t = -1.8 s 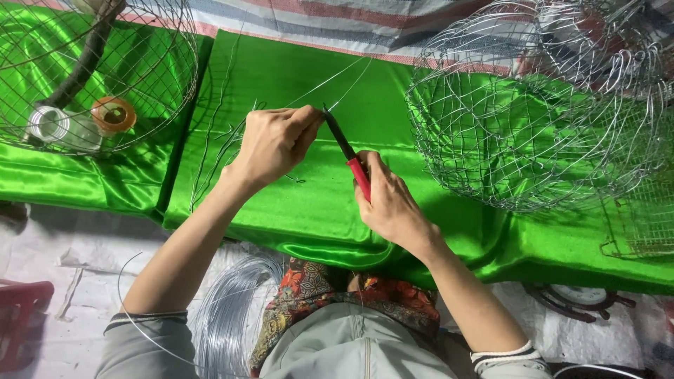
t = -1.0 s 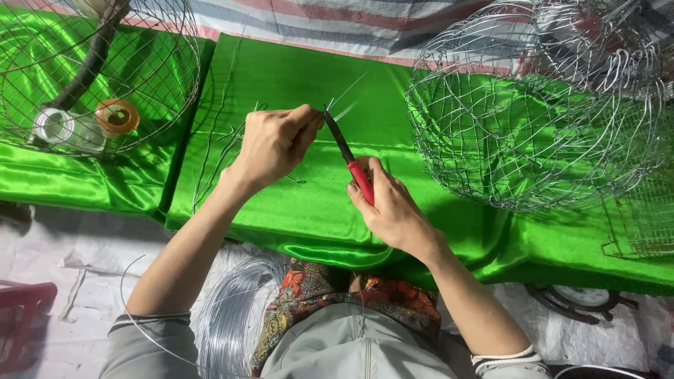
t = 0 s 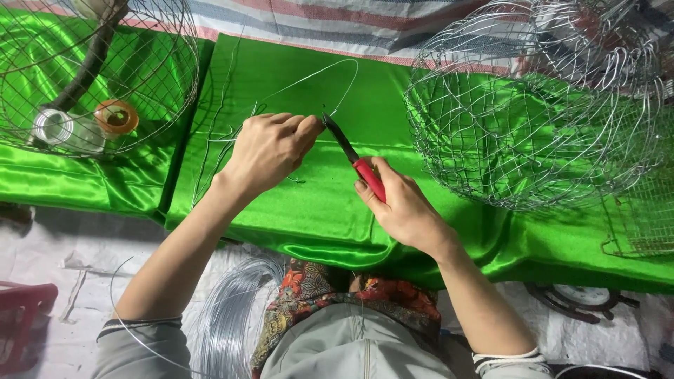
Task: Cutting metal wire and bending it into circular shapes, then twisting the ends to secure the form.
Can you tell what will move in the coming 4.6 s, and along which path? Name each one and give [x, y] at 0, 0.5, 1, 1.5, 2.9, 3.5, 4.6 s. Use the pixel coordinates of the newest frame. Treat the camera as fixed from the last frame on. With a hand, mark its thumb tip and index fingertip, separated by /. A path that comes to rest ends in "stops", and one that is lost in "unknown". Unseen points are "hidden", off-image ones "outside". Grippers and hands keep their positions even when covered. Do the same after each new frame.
thin silver wire ring: [300, 111] [289, 112] [288, 110] [291, 112] [316, 105] [297, 106] [321, 115]
left hand: [313, 125]/[308, 130] [311, 123]/[308, 131] [311, 121]/[304, 132] [312, 123]/[310, 128] [313, 107]/[304, 116] [317, 118]/[307, 121] [317, 121]/[312, 129]
right hand: [356, 183]/[361, 170] [351, 186]/[353, 164] [353, 181]/[349, 168] [349, 176]/[340, 176] [347, 179]/[358, 157] [343, 185]/[351, 162] [345, 186]/[355, 163]

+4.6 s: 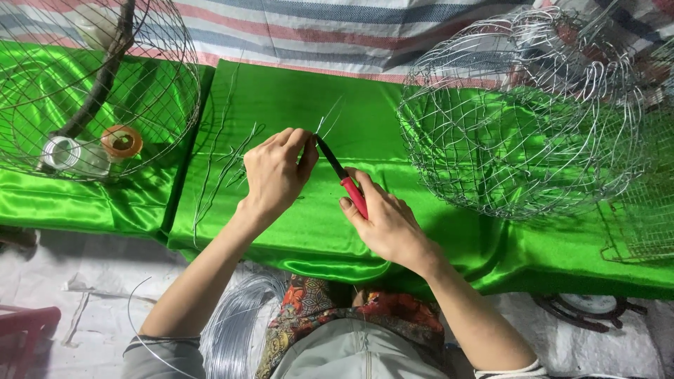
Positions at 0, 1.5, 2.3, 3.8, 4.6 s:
right hand: [340, 200]/[350, 177] [340, 200]/[344, 194] [337, 205]/[344, 199] [340, 208]/[345, 212] [342, 205]/[346, 211]

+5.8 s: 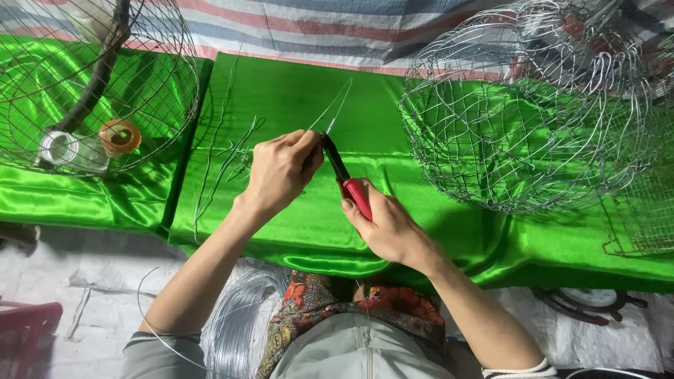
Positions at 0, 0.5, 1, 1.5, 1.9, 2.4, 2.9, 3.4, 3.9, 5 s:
red-handled cutting pliers: [345, 181] [347, 182] [345, 182] [345, 181] [358, 179] [356, 186] [486, 236] [570, 243] [564, 210] [575, 209]
thin silver wire ring: [320, 128] [320, 129] [316, 129] [323, 131] [316, 119] [316, 117] [304, 117] [295, 125] [294, 116] [319, 174]
left hand: [322, 145]/[314, 151] [322, 144]/[315, 151] [321, 145]/[314, 151] [320, 142]/[314, 147] [297, 127]/[304, 135] [297, 128]/[308, 125] [291, 133]/[297, 123] [283, 127]/[286, 124] [281, 129]/[295, 117] [302, 158]/[309, 150]
right hand: [345, 202]/[346, 204] [347, 202]/[349, 209] [345, 202]/[344, 204] [344, 203]/[341, 198] [357, 201]/[350, 204] [358, 208]/[351, 201] [490, 260]/[491, 247] [553, 248]/[574, 259] [543, 221]/[569, 217] [327, 151]/[315, 129]

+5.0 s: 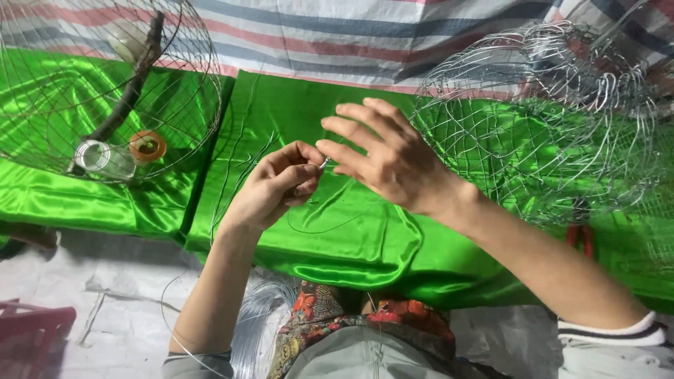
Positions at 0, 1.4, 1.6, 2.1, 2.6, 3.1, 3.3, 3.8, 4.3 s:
thin silver wire ring: [326, 184] [383, 229] [381, 227] [386, 218] [379, 221] [377, 217] [377, 218] [376, 222] [359, 194]
left hand: [311, 169]/[317, 162] [332, 141]/[332, 144] [330, 138]/[331, 140] [336, 140]/[328, 142] [331, 132]/[327, 143] [336, 136]/[326, 132] [344, 140]/[339, 129] [334, 133]/[345, 126] [309, 129]/[315, 123]
right hand: [334, 163]/[324, 142] [349, 136]/[363, 138] [348, 130]/[361, 133] [353, 134]/[368, 134] [353, 127]/[364, 130] [359, 120]/[365, 120] [356, 120]/[363, 120] [357, 122]/[357, 113] [390, 114]/[386, 123]

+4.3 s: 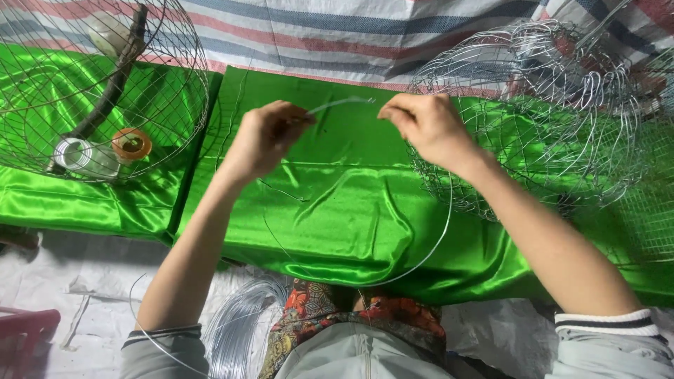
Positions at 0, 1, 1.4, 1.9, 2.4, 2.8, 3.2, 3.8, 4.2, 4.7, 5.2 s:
thin silver wire ring: [356, 193] [349, 177] [343, 181] [339, 194] [326, 192] [333, 188] [344, 189] [340, 196] stops
left hand: [305, 128]/[311, 121] [285, 123]/[293, 121] [278, 134]/[290, 130] [276, 150]/[282, 148] [278, 155]/[282, 150] [282, 155]/[290, 144] [291, 153]/[297, 146] [296, 164]/[299, 155] stops
right hand: [386, 112]/[382, 121] [400, 115]/[387, 123] [403, 130]/[393, 131] [392, 151]/[384, 154] [381, 163]/[380, 163] [395, 170]/[380, 150] [400, 178]/[385, 156] [367, 167]/[367, 144] [353, 168]/[358, 146] [353, 169]/[366, 144] [353, 169]/[364, 148]

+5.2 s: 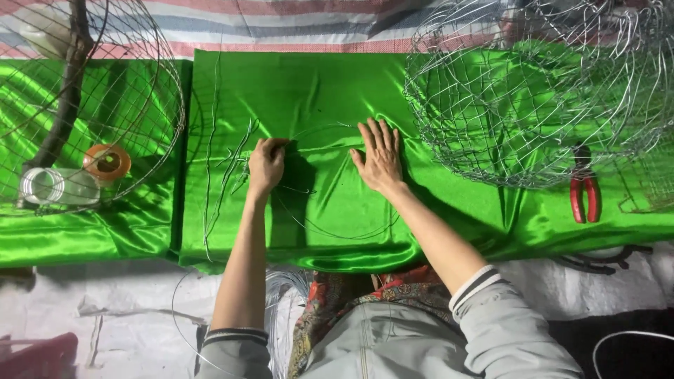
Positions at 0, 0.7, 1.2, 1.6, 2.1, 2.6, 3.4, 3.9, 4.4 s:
red-handled cutting pliers: [583, 182] [583, 182] [583, 182] [583, 182] [583, 182] [583, 182] [590, 195] [575, 177] [590, 184]
thin silver wire ring: [340, 180] [333, 183] [337, 177] [342, 191] [328, 134] [300, 141] [354, 108] [323, 115] [345, 83]
left hand: [284, 151]/[288, 142] [285, 153]/[289, 142] [279, 138]/[286, 128] [253, 126]/[261, 115] [343, 130]/[347, 111] [379, 126]/[390, 114] [350, 133]/[360, 129] [392, 170]/[395, 154] [381, 171]/[387, 158]
right hand: [352, 149]/[360, 123] [354, 152]/[361, 127] [362, 132]/[366, 110] [411, 133]/[389, 129] [394, 133]/[370, 129] [395, 140]/[377, 132] [572, 214]/[592, 203] [563, 200]/[586, 198] [591, 201]/[595, 207]

